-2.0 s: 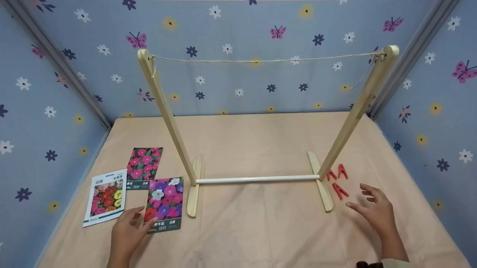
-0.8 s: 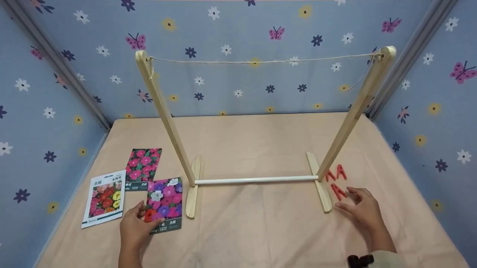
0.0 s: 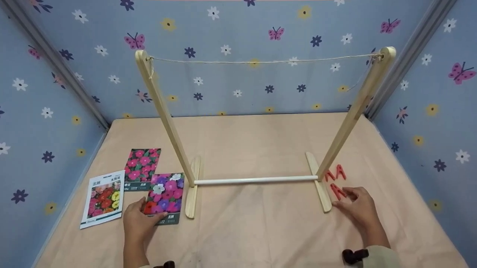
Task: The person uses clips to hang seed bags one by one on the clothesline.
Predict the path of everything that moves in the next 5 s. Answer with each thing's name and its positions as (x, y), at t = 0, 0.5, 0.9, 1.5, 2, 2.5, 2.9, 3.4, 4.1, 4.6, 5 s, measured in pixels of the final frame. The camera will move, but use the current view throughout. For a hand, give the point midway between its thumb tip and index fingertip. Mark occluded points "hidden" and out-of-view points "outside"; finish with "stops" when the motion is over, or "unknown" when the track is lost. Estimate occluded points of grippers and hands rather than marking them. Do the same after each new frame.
dark seed packet with multicolored petunias: (165, 199) (164, 199) (161, 198) (151, 194) (145, 190) (155, 184) (168, 180) (180, 175) (194, 161) (198, 148) (200, 135)
red plastic clothespin: (338, 192) (337, 191) (340, 191) (348, 188) (348, 184) (350, 182) (347, 180) (344, 178) (323, 175) (311, 163) (299, 155)
left hand: (151, 202) (149, 202) (147, 202) (132, 199) (131, 197) (141, 192) (150, 187) (160, 184) (176, 170) (179, 157) (182, 146)
right hand: (332, 191) (333, 192) (336, 190) (345, 185) (346, 183) (349, 180) (346, 177) (344, 176) (325, 171) (313, 161) (302, 151)

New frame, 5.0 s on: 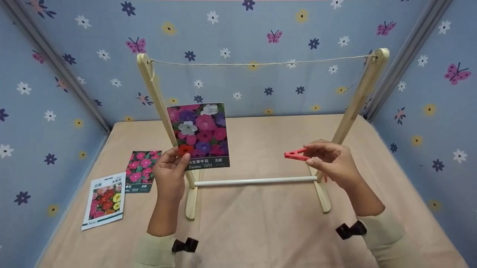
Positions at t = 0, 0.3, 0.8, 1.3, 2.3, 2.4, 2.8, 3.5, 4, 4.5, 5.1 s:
dark seed packet with multicolored petunias: (200, 136) (200, 128) (201, 117) (202, 111) stops
red plastic clothespin: (297, 155) (289, 140) (276, 128) (261, 114) (218, 77) (215, 77) (210, 65) (209, 61) (206, 69) stops
left hand: (182, 147) (183, 139) (183, 129) (183, 124) (182, 121) stops
right hand: (300, 151) (293, 137) (280, 125) (265, 111) (222, 74) (219, 73) (213, 62) (210, 54) (209, 61) stops

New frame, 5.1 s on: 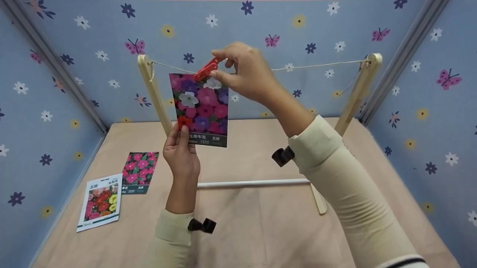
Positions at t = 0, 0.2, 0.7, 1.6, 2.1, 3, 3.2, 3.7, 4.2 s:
left hand: (177, 120) (177, 120) (181, 125) (186, 139) (189, 150) (187, 174) (182, 178) (159, 185) (139, 191)
right hand: (207, 61) (208, 60) (222, 76) (250, 115) (266, 136) (305, 155) (313, 157) (336, 165) (357, 172)

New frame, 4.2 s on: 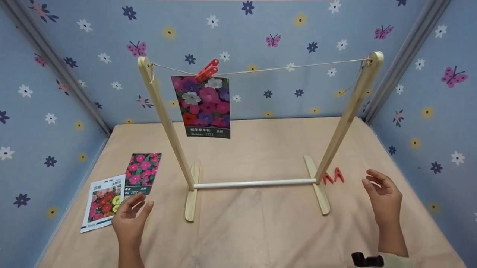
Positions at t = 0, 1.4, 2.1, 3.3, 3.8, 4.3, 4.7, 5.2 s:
white seed packet with flower picture: (104, 203) (105, 202) (106, 203) (124, 201) (124, 201) (121, 200) (118, 200) (114, 198)
red plastic clothespin: (338, 175) (338, 175) (339, 175) (338, 175) (340, 175) (347, 173) (353, 173) (355, 172)
left hand: (142, 192) (90, 208) (79, 212) (96, 208) (97, 208) (98, 209) (93, 210) (90, 210)
right hand: (360, 172) (346, 178) (335, 171) (332, 174) (333, 174) (342, 172) (348, 172) (352, 170)

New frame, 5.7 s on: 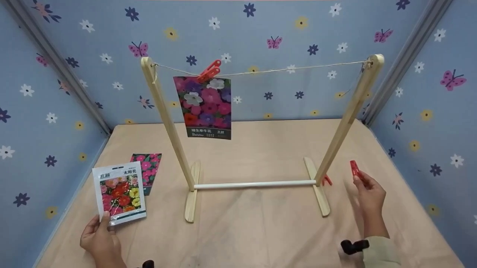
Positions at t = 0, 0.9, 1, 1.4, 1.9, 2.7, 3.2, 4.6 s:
white seed packet with flower picture: (120, 194) (136, 180) (138, 178) (140, 174) (158, 169) (197, 167) (216, 163) (248, 148)
red plastic clothespin: (356, 170) (361, 161) (362, 160) (360, 156) (352, 156) (342, 156) (333, 154) (315, 141)
left hand: (98, 206) (116, 191) (117, 189) (123, 185) (139, 179) (172, 177) (192, 175) (221, 159)
right hand: (351, 169) (356, 162) (357, 161) (356, 157) (347, 156) (339, 157) (330, 154) (314, 140)

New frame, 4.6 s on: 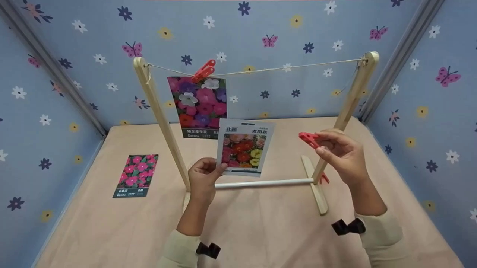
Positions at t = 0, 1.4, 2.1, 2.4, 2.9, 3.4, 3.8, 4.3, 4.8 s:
white seed packet with flower picture: (244, 147) (254, 135) (260, 127) (260, 122) (262, 118) (262, 115) (261, 111) stops
red plastic clothespin: (311, 140) (310, 108) (292, 90) (288, 83) (282, 71) (276, 64) (270, 72) (269, 77) (269, 78)
left hand: (218, 159) (229, 150) (235, 143) (235, 139) (237, 135) (238, 132) (238, 129) stops
right hand: (311, 139) (313, 106) (299, 87) (296, 80) (289, 65) (281, 56) (274, 63) (273, 68) (272, 71)

